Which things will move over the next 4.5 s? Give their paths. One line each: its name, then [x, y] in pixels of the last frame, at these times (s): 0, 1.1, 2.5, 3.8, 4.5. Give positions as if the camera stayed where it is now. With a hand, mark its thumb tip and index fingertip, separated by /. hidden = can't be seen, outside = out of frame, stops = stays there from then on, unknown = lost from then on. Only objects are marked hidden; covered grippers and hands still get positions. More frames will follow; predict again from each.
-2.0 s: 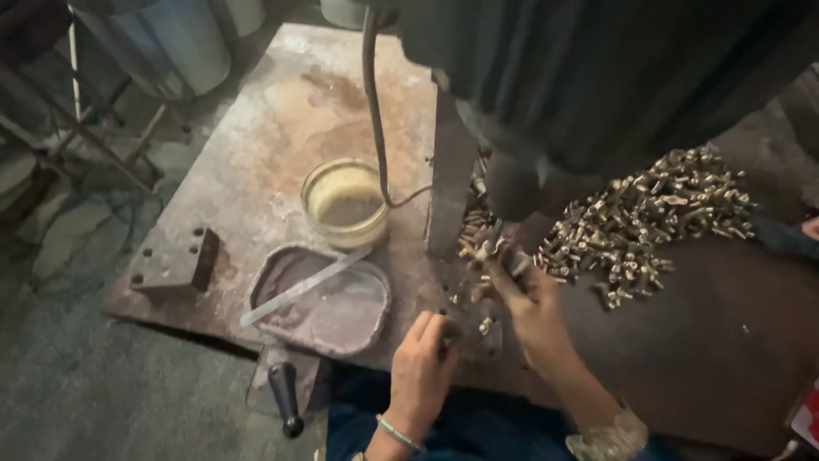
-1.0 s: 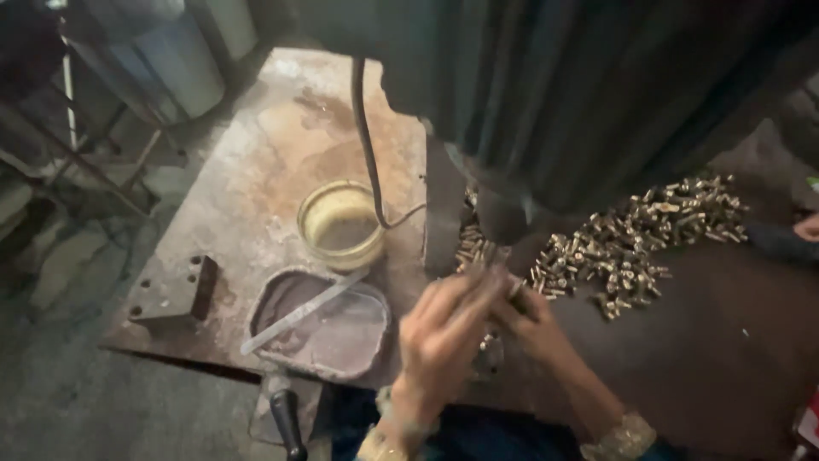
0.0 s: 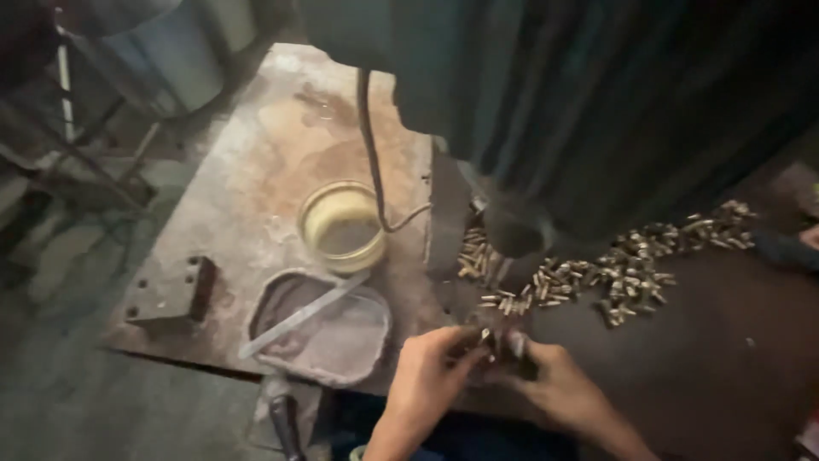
brass valve body: [488, 341] [496, 285] [481, 285] [489, 280] [496, 278]
small brass pin: hidden hidden [555, 378] [375, 343] [470, 376]
left hand: [477, 356]/[471, 334] [480, 311]/[484, 281] [482, 382]/[487, 354] [362, 345]/[362, 334] [471, 389]/[464, 381]
right hand: [500, 379]/[490, 365] [494, 308]/[485, 294] [502, 300]/[486, 290] [500, 299]/[492, 283] [502, 299]/[493, 282]

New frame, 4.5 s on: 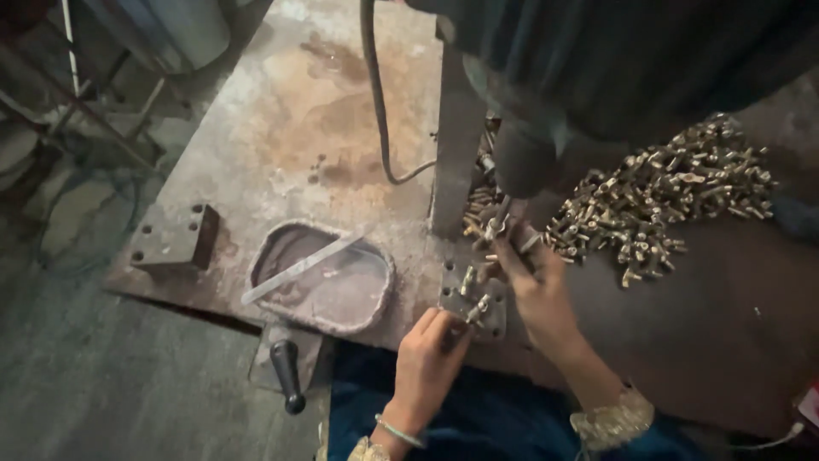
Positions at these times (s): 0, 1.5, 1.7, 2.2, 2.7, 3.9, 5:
brass valve body: [495, 227] [484, 266] [437, 252] [412, 250] stops
brass valve body: [479, 309] [479, 309] [479, 309] [488, 248] [468, 246] [478, 223] [482, 230]
brass valve body: hidden hidden hidden hidden hidden [499, 286] [474, 312]
left hand: [467, 336]/[460, 329] [459, 296]/[458, 279] [437, 275]/[438, 256] [485, 269]/[482, 237] [541, 340]/[555, 334] [479, 343]/[507, 308] [373, 318]/[385, 301]
right hand: [500, 247]/[492, 230] [495, 279]/[488, 270] [498, 315]/[498, 303] [494, 272]/[494, 245] [487, 259]/[481, 249] [487, 251]/[473, 231] [485, 250]/[480, 233]

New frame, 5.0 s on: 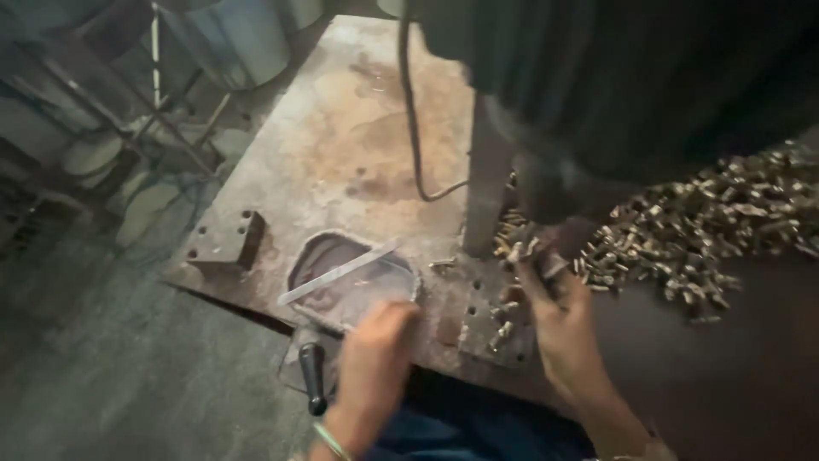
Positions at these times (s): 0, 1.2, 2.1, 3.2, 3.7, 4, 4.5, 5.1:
round yellow plastic tub: hidden hidden [434, 159] [434, 159] [434, 159] [434, 159] [433, 151] [399, 196]
brass valve body: [521, 251] [516, 247] [522, 247] [511, 309] hidden hidden hidden hidden
brass valve body: [502, 334] [502, 334] [502, 334] [502, 334] [502, 334] [502, 334] [502, 334] [513, 290]
left hand: [406, 328]/[419, 313] [485, 362]/[482, 349] [478, 343]/[470, 315] [485, 319]/[492, 297] [442, 269]/[451, 251] [441, 274]/[450, 257] [417, 141]/[416, 101] [392, 230]/[393, 223]
right hand: [523, 271]/[519, 254] [520, 267]/[511, 254] [521, 268]/[509, 257] [523, 315]/[519, 291] [513, 361]/[515, 332] [527, 365]/[528, 332] [536, 362]/[531, 336] [526, 347]/[508, 324]

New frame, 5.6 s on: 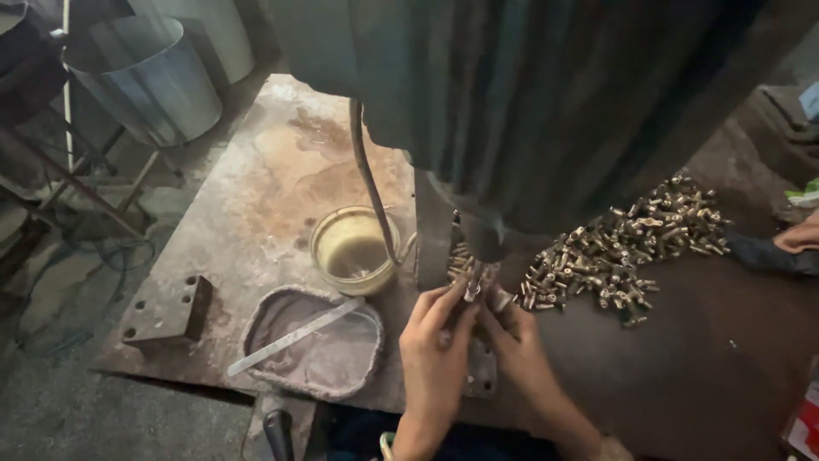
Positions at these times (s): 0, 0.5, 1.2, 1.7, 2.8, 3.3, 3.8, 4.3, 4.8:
small brass pin: hidden hidden hidden hidden [558, 375] [460, 366] [357, 356] [447, 375] hidden
left hand: [472, 310]/[461, 282] [487, 317]/[504, 294] [583, 390]/[586, 361] [579, 376]/[591, 358] [469, 368]/[474, 346] [478, 410]/[484, 403] [348, 355]/[350, 349] [440, 390]/[434, 377] [445, 378]/[439, 359]
right hand: [479, 315]/[470, 303] [466, 301]/[457, 296] [469, 299]/[460, 289] [466, 298]/[457, 284] [474, 297]/[458, 283] [477, 296]/[467, 282] [474, 300]/[472, 286] [475, 301]/[466, 292] [470, 302]/[462, 288]

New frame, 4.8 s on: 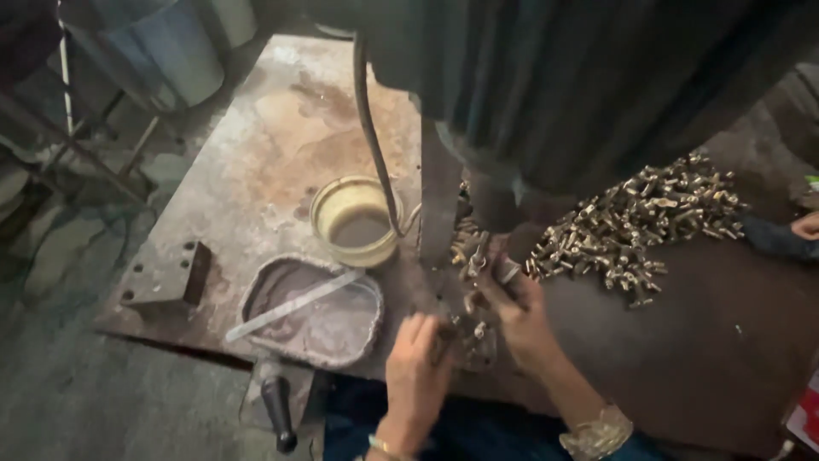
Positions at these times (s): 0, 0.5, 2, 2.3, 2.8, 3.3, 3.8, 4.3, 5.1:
brass valve body: [479, 333] [479, 333] [479, 333] [492, 333] [479, 286] [476, 276] [461, 268] [461, 259] [469, 260]
brass valve body: hidden hidden hidden hidden hidden hidden hidden [545, 353] [473, 325]
left hand: [452, 354]/[447, 334] [442, 328]/[435, 305] [465, 346]/[466, 325] [472, 350]/[477, 330] [468, 308]/[450, 278] [476, 351]/[476, 334] [578, 292]/[600, 268] [530, 370]/[525, 337] [543, 333]/[544, 329]
right hand: [481, 278]/[473, 263] [482, 278]/[471, 271] [507, 330]/[493, 309] [515, 344]/[517, 327] [480, 309]/[473, 292] [491, 278]/[479, 271] [478, 279]/[469, 267] [481, 272]/[469, 269] [483, 275]/[471, 256]

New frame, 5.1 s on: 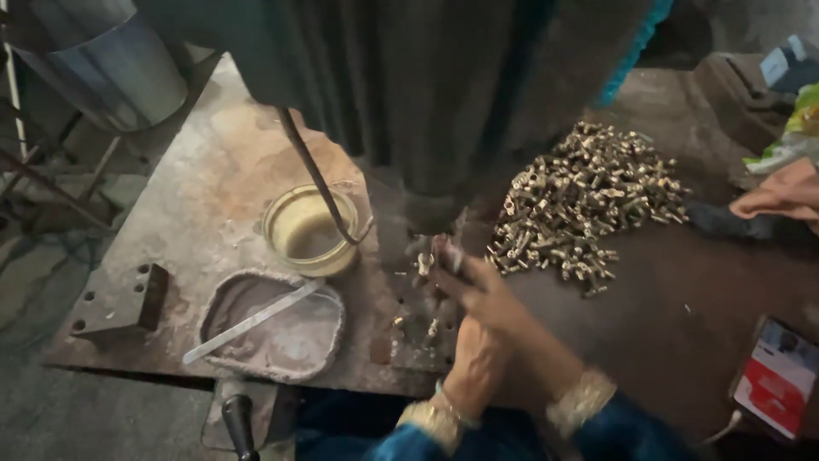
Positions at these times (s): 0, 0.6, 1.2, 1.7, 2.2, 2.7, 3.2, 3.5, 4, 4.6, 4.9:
brass valve body: [433, 330] [433, 330] [433, 330] [433, 330] [433, 330] [433, 330] [433, 330] [433, 330] [432, 305] [424, 292] [432, 271]
small brass pin: hidden hidden [319, 333] [413, 357] hidden hidden hidden hidden hidden hidden hidden
left hand: [505, 332]/[506, 328] [369, 352]/[377, 333] [309, 337]/[306, 327] [408, 373]/[403, 361] [402, 338]/[399, 302] [402, 347]/[397, 326] [395, 354]/[386, 326] [370, 297]/[345, 255] [415, 315]/[413, 293] [420, 311]/[408, 283] [406, 294]/[403, 269]
right hand: [432, 279]/[421, 261] [427, 281]/[420, 271] [429, 276]/[418, 266] [426, 278]/[418, 265] [428, 278]/[418, 271] [428, 272]/[417, 263] [424, 279]/[416, 271] [435, 284]/[425, 273] [436, 322]/[436, 310] [436, 312]/[436, 288] [441, 283]/[433, 271]

